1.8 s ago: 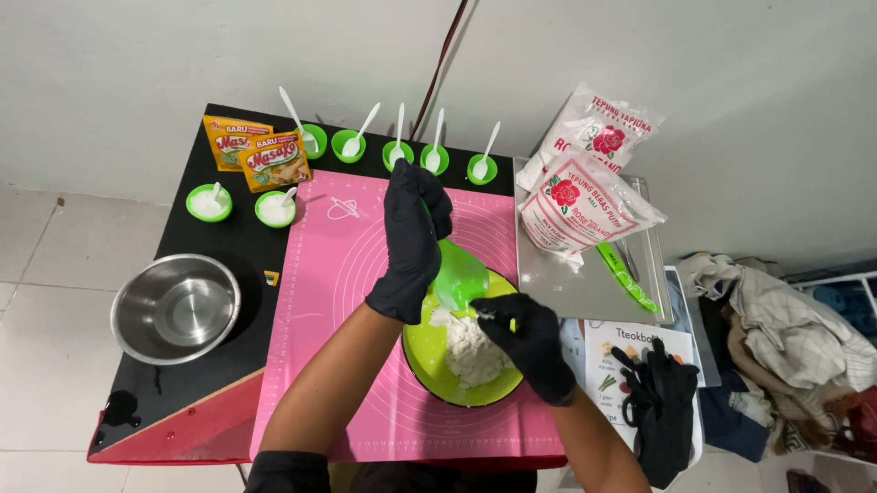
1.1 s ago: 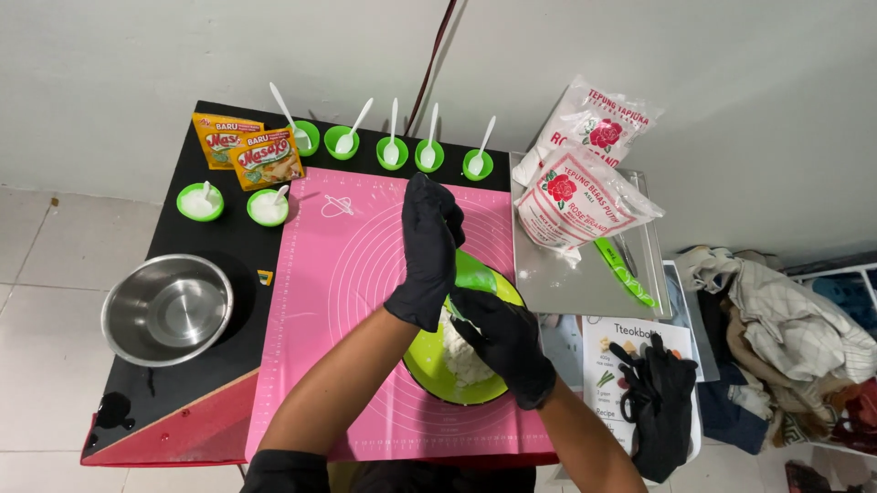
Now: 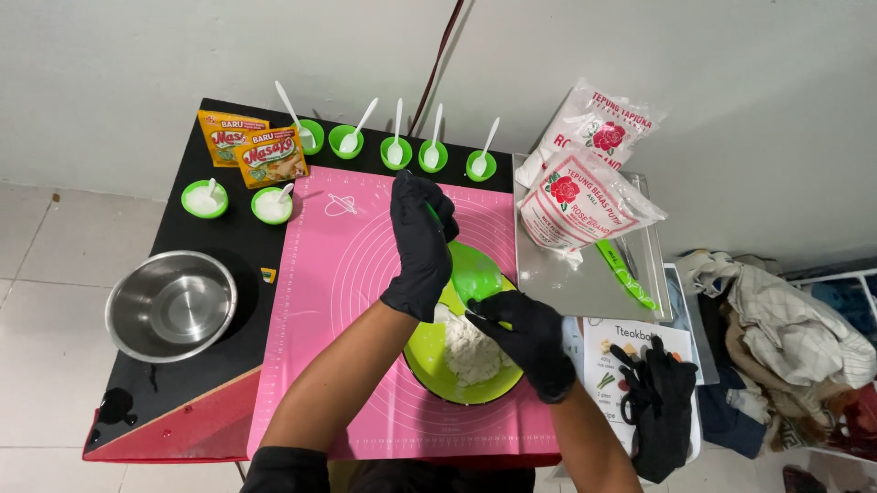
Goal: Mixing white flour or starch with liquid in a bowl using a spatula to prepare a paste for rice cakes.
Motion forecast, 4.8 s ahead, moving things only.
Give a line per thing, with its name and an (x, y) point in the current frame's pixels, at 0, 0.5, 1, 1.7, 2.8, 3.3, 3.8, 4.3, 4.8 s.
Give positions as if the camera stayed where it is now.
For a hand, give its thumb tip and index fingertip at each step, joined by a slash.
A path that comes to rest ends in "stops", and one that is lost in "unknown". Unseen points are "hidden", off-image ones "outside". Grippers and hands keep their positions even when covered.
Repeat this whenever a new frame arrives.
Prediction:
green plastic spatula: (465, 263) (451, 254) (453, 256) (458, 258) (449, 275) (443, 271) stops
lump of white dough: (471, 351) (471, 351) (471, 351) (471, 351) (466, 358) (463, 356) (472, 360) (461, 361) (458, 362)
left hand: (406, 173)/(429, 202) (393, 161)/(415, 191) (398, 160)/(414, 194) (410, 161)/(431, 194) (413, 223)/(425, 224) (397, 228)/(413, 228) (405, 233)/(415, 235) (415, 241)/(403, 229) (422, 243)/(406, 232)
right hand: (468, 316)/(475, 312) (507, 318)/(496, 314) (494, 324)/(496, 301) (487, 339)/(489, 321) (456, 372)/(451, 340) (459, 365)/(452, 344) (458, 367)/(459, 315) (442, 374)/(422, 312) (454, 376)/(420, 313)

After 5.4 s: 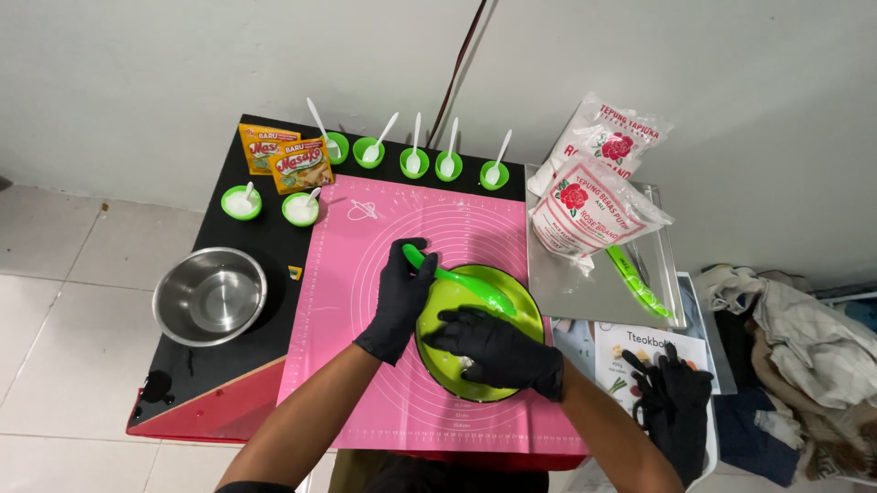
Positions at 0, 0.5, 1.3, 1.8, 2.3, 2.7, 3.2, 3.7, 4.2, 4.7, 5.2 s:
lump of white dough: (467, 362) hidden hidden (478, 356) (478, 361) (480, 355) (479, 351) (482, 360) (469, 348) (492, 349) (488, 349)
right hand: (456, 376)/(432, 343) (460, 372)/(435, 354) (470, 361)/(441, 345) (462, 362)/(452, 336) (475, 380)/(454, 326) (495, 375)/(474, 327) (496, 371)/(480, 336) (484, 399)/(480, 342) (453, 349)/(479, 319) (467, 330)/(474, 321) (496, 366)/(471, 316)

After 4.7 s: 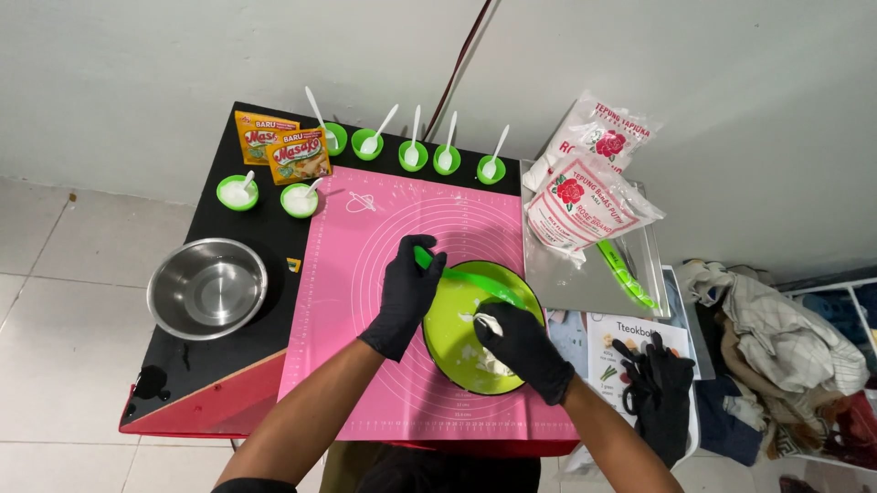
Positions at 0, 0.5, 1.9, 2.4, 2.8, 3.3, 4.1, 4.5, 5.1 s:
lump of white dough: (491, 338) (489, 338) (478, 332) (485, 348) (467, 360) (449, 349) (448, 353) (462, 346) (460, 351)
right hand: (467, 320)/(473, 312) (498, 354)/(471, 306) (463, 299)/(461, 291) (472, 379)/(478, 318) (463, 381)/(448, 331) (444, 357)/(431, 312) (451, 364)/(436, 335) (457, 368)/(463, 299) (459, 363)/(458, 318)

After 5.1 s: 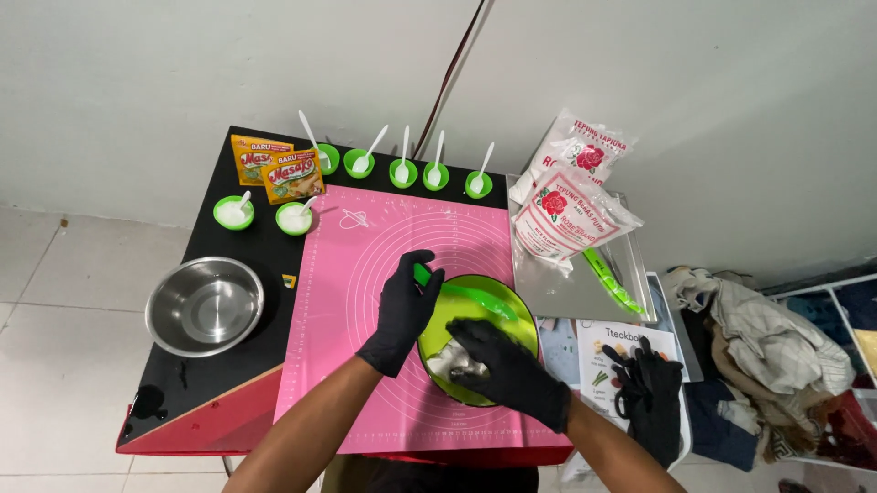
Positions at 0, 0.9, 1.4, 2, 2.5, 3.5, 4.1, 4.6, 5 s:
green plastic spatula: (466, 292) (481, 300) (481, 300) (481, 300) (481, 300) (481, 300) (494, 304) (478, 308) (471, 313)
lump of white dough: (454, 362) (471, 355) stops
left hand: (441, 274)/(431, 258) (456, 211)/(463, 198) (473, 181)/(462, 181) (456, 186)/(455, 182) (456, 190)/(455, 188) (500, 279)/(486, 281) (496, 290)/(489, 282) (438, 313)/(455, 272) (430, 307)/(437, 299)
right hand: (454, 373)/(451, 329) (477, 373)/(468, 343) (483, 376)/(473, 349) (485, 375)/(477, 344) (484, 375)/(478, 344) (485, 366)/(479, 334) (486, 365)/(485, 338) (514, 345)/(507, 345) (515, 346)/(509, 345)

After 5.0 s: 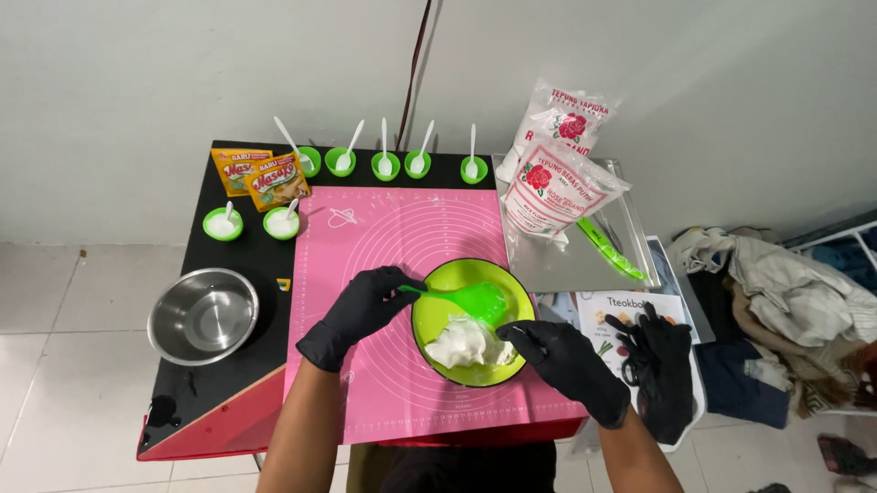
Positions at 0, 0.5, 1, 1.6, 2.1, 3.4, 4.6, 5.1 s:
green plastic spatula: (459, 297) (463, 290) (460, 284) (443, 272) (436, 275) (434, 279) (435, 281) (454, 289)
left hand: (416, 296)/(423, 287) (424, 281)/(428, 282) (421, 274)/(423, 278) (414, 264)/(408, 275) (398, 262)/(409, 278) (392, 270)/(415, 276) (396, 274)/(418, 283) (430, 281)/(424, 300)
right hand: (504, 326)/(499, 326) (470, 358)/(480, 323) (483, 352)/(486, 322) (510, 311)/(492, 309) (478, 332)/(472, 310) (448, 349)/(457, 301) (438, 332)/(480, 295) (483, 313)/(478, 274)

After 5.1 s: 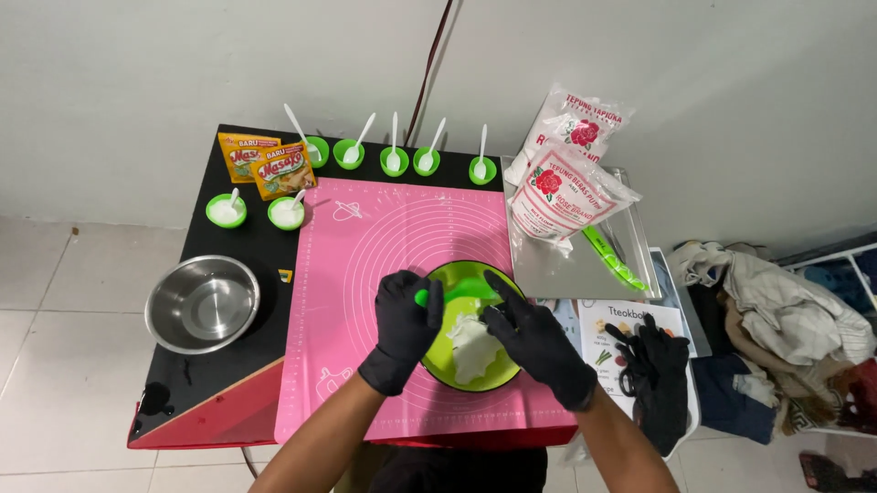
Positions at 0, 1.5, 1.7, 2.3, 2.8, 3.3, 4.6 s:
green plastic spatula: (459, 290) (506, 305) (522, 307) (533, 306) (550, 334) (535, 369) (513, 393)
left hand: (435, 281)/(427, 300) (422, 290)/(425, 281) (423, 294)/(424, 290) (424, 286)/(426, 277) (423, 292)/(428, 273) stops
right hand: (487, 315)/(484, 276) (518, 315)/(503, 297) (520, 319)/(519, 300) (523, 313)/(523, 297) (539, 325)/(539, 311) (544, 367)/(536, 333) (519, 388)/(506, 360)

